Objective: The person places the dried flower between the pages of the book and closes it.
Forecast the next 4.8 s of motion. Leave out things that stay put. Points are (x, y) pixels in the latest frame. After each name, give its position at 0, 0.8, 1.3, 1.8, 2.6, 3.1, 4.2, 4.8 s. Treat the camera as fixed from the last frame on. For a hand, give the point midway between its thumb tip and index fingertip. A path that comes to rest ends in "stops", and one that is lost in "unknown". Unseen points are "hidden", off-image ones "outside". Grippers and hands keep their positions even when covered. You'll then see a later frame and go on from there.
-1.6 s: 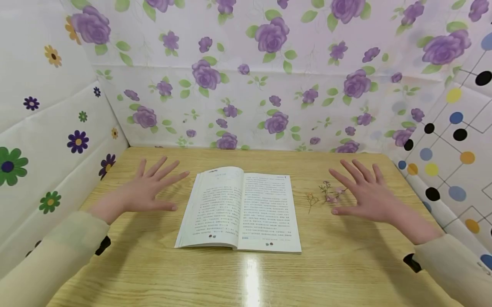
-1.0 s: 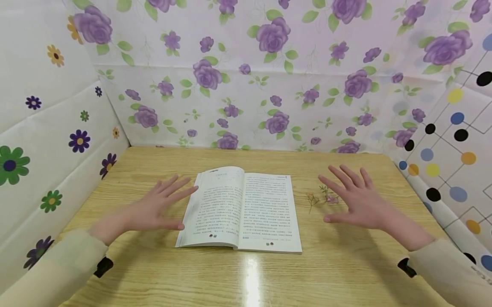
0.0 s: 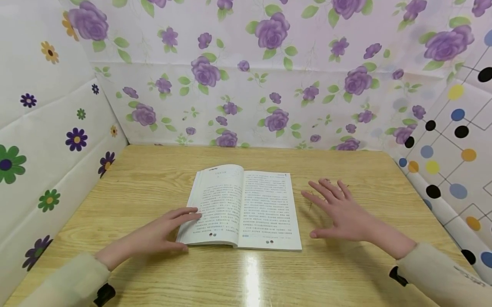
orange dried flower sprig: (311, 199) (311, 199) (311, 199) (311, 199) (308, 204) (308, 204) (308, 209) (298, 197)
right hand: (302, 211) (305, 208) (305, 209) (305, 210) (312, 210) (316, 209) (316, 204) (310, 192)

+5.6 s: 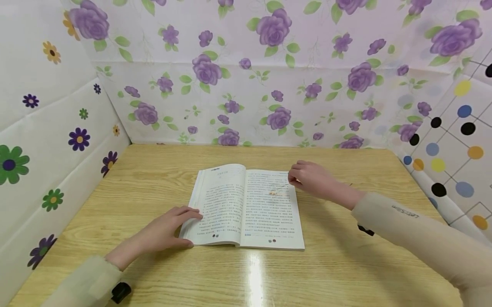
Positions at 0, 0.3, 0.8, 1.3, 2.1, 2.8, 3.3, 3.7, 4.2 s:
orange dried flower sprig: (277, 191) (269, 194) (262, 197) (256, 199) stops
right hand: (288, 182) (279, 183) (270, 184) (265, 185) (270, 189) (270, 191) (276, 210) (282, 228) (284, 239)

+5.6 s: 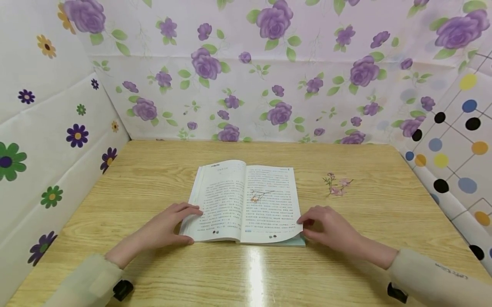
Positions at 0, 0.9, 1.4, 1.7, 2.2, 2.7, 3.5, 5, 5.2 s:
right hand: (296, 225) (292, 195) (291, 198) (291, 197) (289, 192) (286, 185) (257, 169) (196, 180) (194, 183)

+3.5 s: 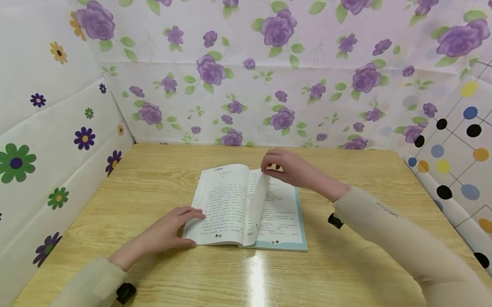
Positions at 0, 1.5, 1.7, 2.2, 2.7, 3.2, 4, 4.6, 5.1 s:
left hand: (200, 228) (191, 222) stops
right hand: (261, 173) (200, 183) (198, 186) (198, 193) (200, 194) (200, 193) (226, 171) (277, 159) (309, 167)

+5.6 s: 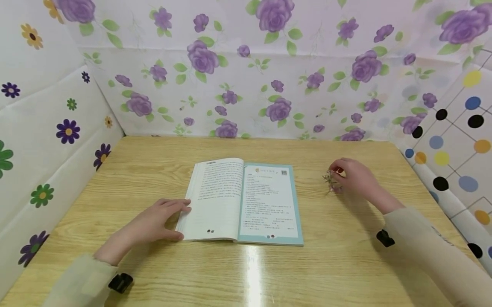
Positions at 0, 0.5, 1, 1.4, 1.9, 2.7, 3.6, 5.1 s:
purple dried flower with green leaves: (329, 180) (329, 179) (323, 181) (320, 182) (312, 182) (310, 186) (310, 191) (313, 202)
right hand: (326, 173) (325, 176) (321, 177) (317, 177) (311, 183) (314, 192) (324, 197) (325, 194)

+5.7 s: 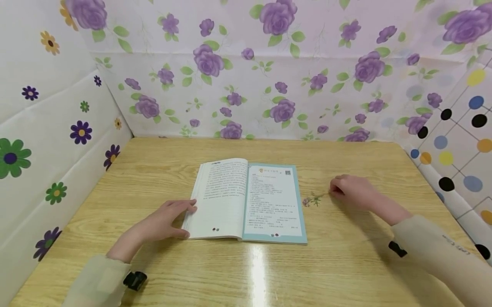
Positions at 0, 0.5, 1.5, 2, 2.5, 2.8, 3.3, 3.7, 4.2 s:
purple dried flower with green leaves: (314, 200) (305, 185) (275, 190) (264, 193) stops
right hand: (328, 192) (322, 183) (288, 178) (278, 180) (275, 182) stops

